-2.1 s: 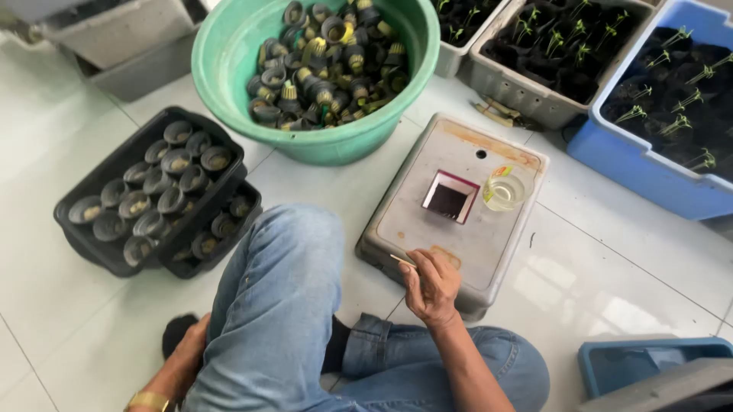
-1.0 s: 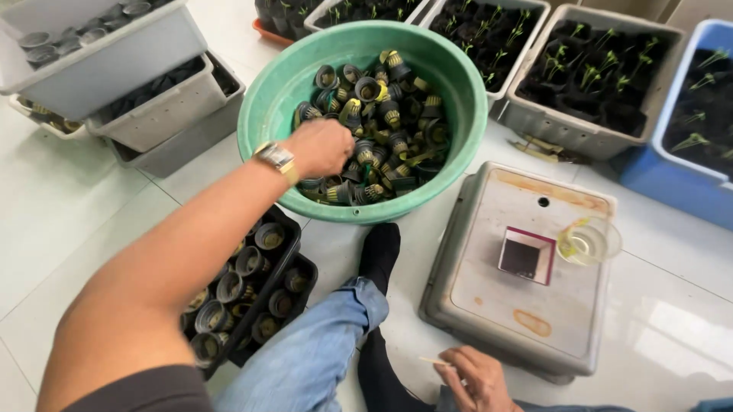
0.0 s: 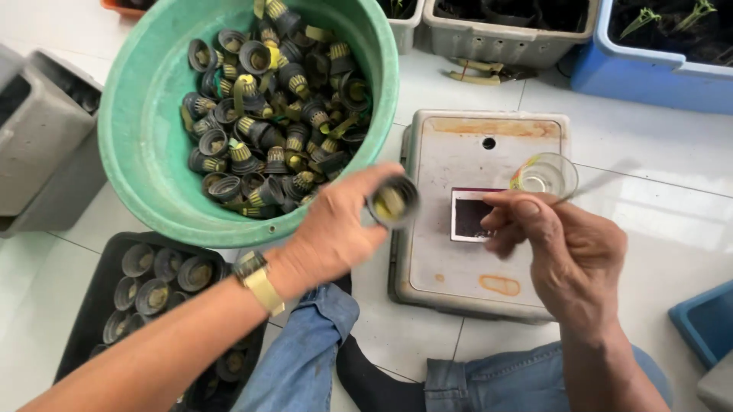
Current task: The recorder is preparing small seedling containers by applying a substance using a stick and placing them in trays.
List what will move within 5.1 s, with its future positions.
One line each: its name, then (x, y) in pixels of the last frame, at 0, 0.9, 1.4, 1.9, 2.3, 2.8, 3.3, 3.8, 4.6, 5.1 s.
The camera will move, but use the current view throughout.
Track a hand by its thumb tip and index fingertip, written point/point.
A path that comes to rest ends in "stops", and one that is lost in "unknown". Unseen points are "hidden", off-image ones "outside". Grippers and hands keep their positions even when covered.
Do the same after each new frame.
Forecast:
thin wooden stick: (567, 197) (566, 209) (621, 212) (541, 187) (511, 207) (537, 267) (529, 265) (520, 271) (537, 266) (532, 260)
black net pot with green wick: (392, 201) (462, 189) (473, 151) (507, 157) (473, 151) (401, 209) (428, 232) (433, 232) (443, 226) (444, 231)
left hand: (387, 221)/(397, 166) (457, 216)/(467, 161) (469, 166)/(476, 125) (519, 177)/(496, 138) (484, 159)/(463, 132) (390, 234)/(396, 165) (407, 253)/(427, 196) (411, 248)/(438, 193) (429, 255)/(438, 207) (435, 257)/(438, 210)
right hand: (526, 206)/(497, 204) (522, 202)/(519, 189) (583, 210)/(561, 210) (506, 214)/(516, 189) (494, 222)/(492, 218) (514, 236)/(494, 246) (482, 250)/(476, 238) (469, 254)/(469, 234) (499, 257)/(499, 246) (500, 255)/(498, 245)

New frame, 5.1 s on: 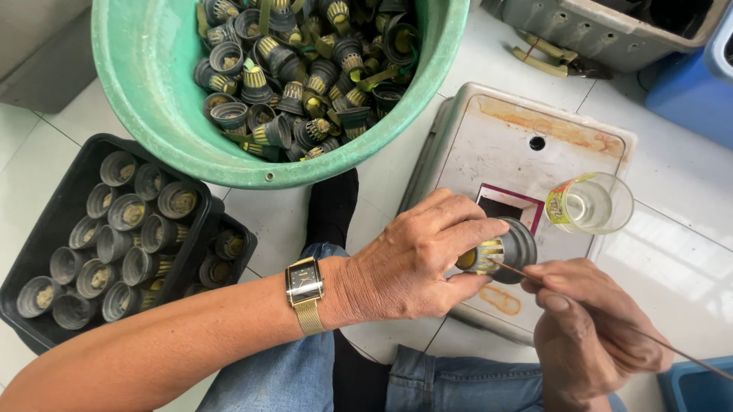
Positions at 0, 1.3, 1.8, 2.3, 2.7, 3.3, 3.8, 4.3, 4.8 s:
thin wooden stick: (601, 314) (606, 297) (589, 302) (591, 275) (587, 272) (582, 265) (629, 264) (609, 263) (665, 322)
black net pot with green wick: (500, 251) (507, 242) (510, 241) (483, 203) (489, 214) (494, 230) (467, 216) (489, 253) (559, 218)
left hand: (478, 277)/(501, 225) (491, 266)/(517, 220) (491, 264)/(517, 220) (471, 193)/(472, 183) (482, 208)/(497, 185) (487, 222)/(496, 213) (449, 225)/(450, 170) (463, 271)/(504, 221) (515, 233)/(596, 180)
right hand: (560, 295)/(559, 282) (555, 280)/(557, 266) (543, 276)/(547, 263) (545, 259)/(541, 252) (539, 254)/(541, 246) (528, 252)/(524, 246) (583, 260)/(573, 253) (545, 255)/(539, 245) (603, 264)/(623, 251)

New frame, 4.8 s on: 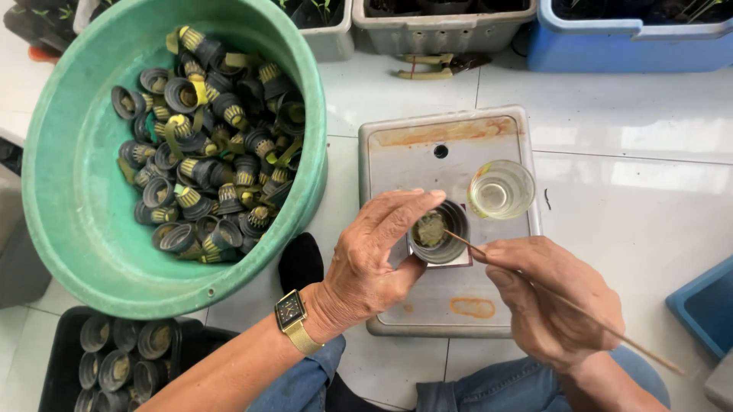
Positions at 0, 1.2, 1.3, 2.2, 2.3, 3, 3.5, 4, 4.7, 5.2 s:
thin wooden stick: (555, 296) (532, 300) (529, 300) (519, 285) (523, 279) (496, 292) (546, 253) (567, 255) (563, 242) (545, 232)
black net pot with green wick: (438, 231) (447, 233) (447, 233) (444, 231) (444, 233) (442, 224) (447, 242) (451, 276) (460, 276) (447, 270)
left hand: (419, 253)/(438, 192) (422, 246)/(449, 199) (426, 246)/(449, 200) (421, 247)/(433, 215) (423, 248)/(429, 218) (425, 243)/(427, 212) (418, 255)/(433, 228) (417, 296)/(445, 247) (421, 294)/(457, 248) (421, 294)/(441, 242)
right hand: (490, 258)/(496, 242) (468, 260)/(482, 245) (467, 261)/(480, 246) (464, 256)/(476, 242) (463, 255)/(476, 244) (455, 262)/(466, 254) (496, 246)/(501, 236) (525, 261)/(516, 250) (527, 251)/(514, 248) (540, 237)/(527, 232)

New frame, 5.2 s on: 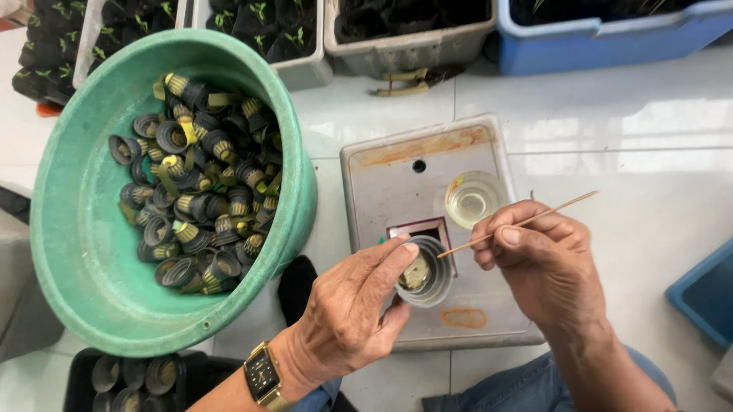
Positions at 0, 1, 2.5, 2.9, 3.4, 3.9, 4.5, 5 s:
thin wooden stick: (515, 225) (530, 261) (507, 234) (571, 190) (504, 319) (448, 299) (542, 242) (521, 293)
black net pot with green wick: (420, 271) (420, 264) (363, 271) (309, 339) (311, 349) (305, 342) (307, 356) (325, 358)
left hand: (401, 296)/(408, 244) (397, 289)/(403, 234) (358, 299)/(356, 246) (311, 377)/(294, 302) (317, 381)/(297, 307) (312, 374)/(293, 307) (313, 389)/(297, 315) (324, 396)/(313, 320)
right hand: (510, 231)/(499, 228) (488, 264)/(483, 256) (516, 235)/(511, 239) (545, 183)/(538, 183) (460, 285)/(453, 274) (445, 302)/(444, 291) (506, 241)/(500, 238) (490, 291)/(472, 290)

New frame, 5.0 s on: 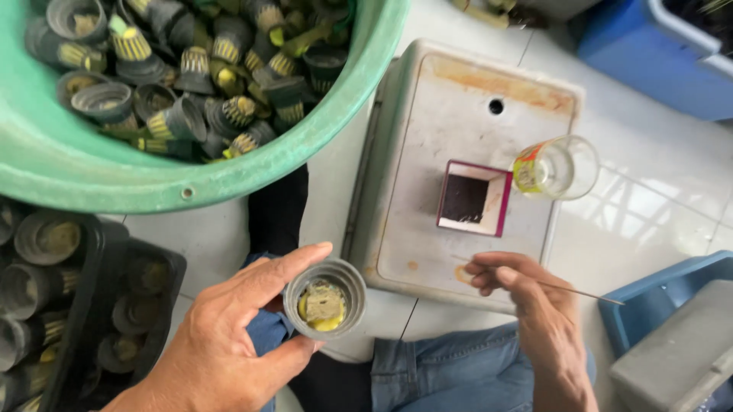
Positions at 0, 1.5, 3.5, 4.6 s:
thin wooden stick: (536, 280) (676, 185) outside (429, 277)
black net pot with green wick: (324, 300) (334, 294) (444, 351) (343, 325)
left hand: (309, 344)/(321, 249) (325, 333)/(331, 242) (457, 346)/(506, 222) (331, 361)/(337, 263)
right hand: (505, 270)/(476, 262) (646, 176)/(648, 172) (584, 366)/(616, 364) (421, 266)/(425, 252)

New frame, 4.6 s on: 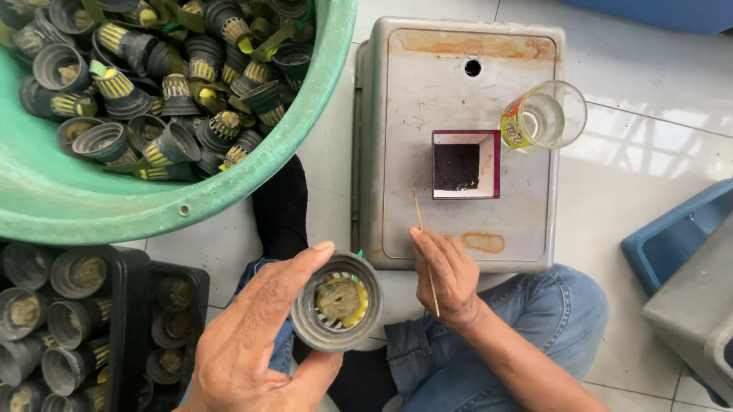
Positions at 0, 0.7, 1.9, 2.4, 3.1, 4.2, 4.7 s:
black net pot with green wick: (337, 301) (342, 298) (342, 297) (343, 297) (348, 292) stops
right hand: (418, 243)/(418, 228) (419, 238)/(418, 218) (426, 251)/(423, 230) (424, 250)/(421, 232) (429, 252)/(425, 236) stops

